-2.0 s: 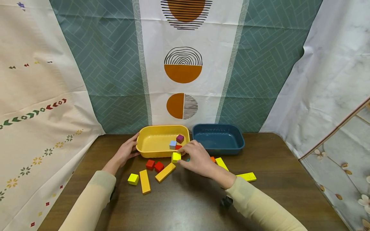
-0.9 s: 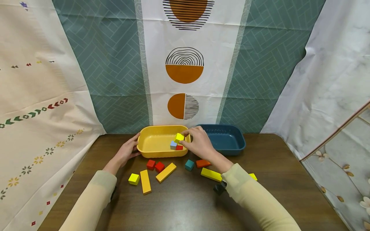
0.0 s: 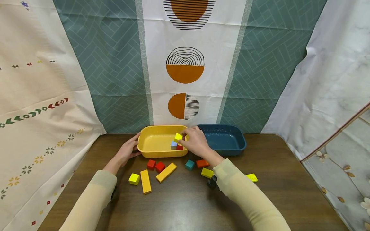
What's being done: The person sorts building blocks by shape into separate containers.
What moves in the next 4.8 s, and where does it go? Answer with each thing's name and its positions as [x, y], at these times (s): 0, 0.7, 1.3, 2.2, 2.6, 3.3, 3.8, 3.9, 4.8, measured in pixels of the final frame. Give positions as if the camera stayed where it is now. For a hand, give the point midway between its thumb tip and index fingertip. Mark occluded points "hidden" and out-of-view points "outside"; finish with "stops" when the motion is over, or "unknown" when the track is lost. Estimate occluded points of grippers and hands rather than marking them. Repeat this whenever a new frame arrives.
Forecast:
yellow cube: [178, 138] [173, 140] [168, 149] stops
right hand: [177, 139] [172, 140] [173, 138] [180, 137] [184, 138] [188, 145] [189, 151] [188, 153] [188, 164]

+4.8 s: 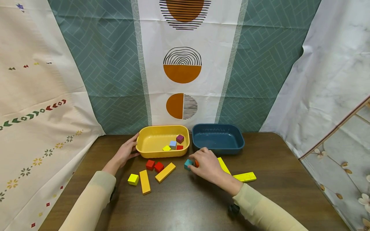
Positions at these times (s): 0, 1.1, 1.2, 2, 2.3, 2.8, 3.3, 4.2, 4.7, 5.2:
teal cube: [188, 164] [188, 164] [188, 164] [186, 163] [185, 161] [185, 158] [187, 154] [189, 140] [187, 132] [185, 129]
right hand: [187, 164] [188, 166] [188, 166] [186, 164] [185, 163] [185, 160] [187, 155] [189, 141] [187, 134] [185, 131]

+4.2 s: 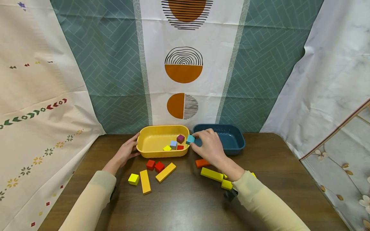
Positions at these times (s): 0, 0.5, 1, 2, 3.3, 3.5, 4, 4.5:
teal cube: [190, 140] [188, 132] [186, 129] [182, 132] [183, 144] stops
right hand: [190, 141] [188, 134] [186, 131] [181, 133] [180, 135] [180, 135] [177, 135] [172, 138]

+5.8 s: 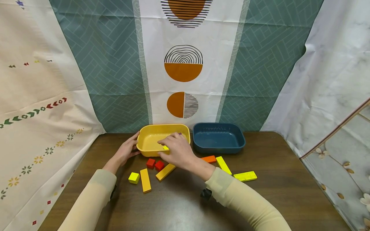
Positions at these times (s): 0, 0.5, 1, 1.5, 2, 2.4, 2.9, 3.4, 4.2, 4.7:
yellow cube: [134, 178] [134, 178] [134, 178] [134, 178] [134, 178] [133, 177] [133, 178] [134, 175] [144, 165] [151, 157]
right hand: [156, 149] [150, 159] [142, 171] [138, 176] [135, 178] [133, 179] [133, 179] [134, 176] [145, 166] [151, 158]

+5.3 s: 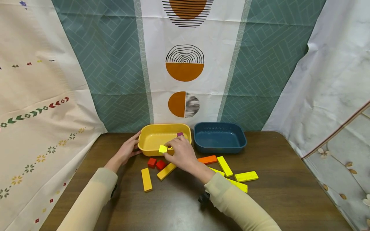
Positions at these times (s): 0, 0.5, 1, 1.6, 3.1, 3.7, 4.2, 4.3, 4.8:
yellow cube: [163, 150] [173, 142] [180, 134] [182, 129] [179, 129] [177, 138] stops
right hand: [163, 151] [172, 143] [179, 135] [182, 130] [179, 129] [181, 126] [179, 125] [179, 125] [176, 127]

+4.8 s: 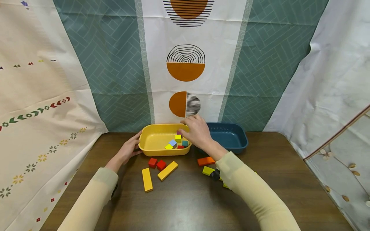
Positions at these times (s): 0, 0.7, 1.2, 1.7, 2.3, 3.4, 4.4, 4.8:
right hand: [177, 127] [173, 132] [170, 136] [167, 143] [162, 154] [162, 167] stops

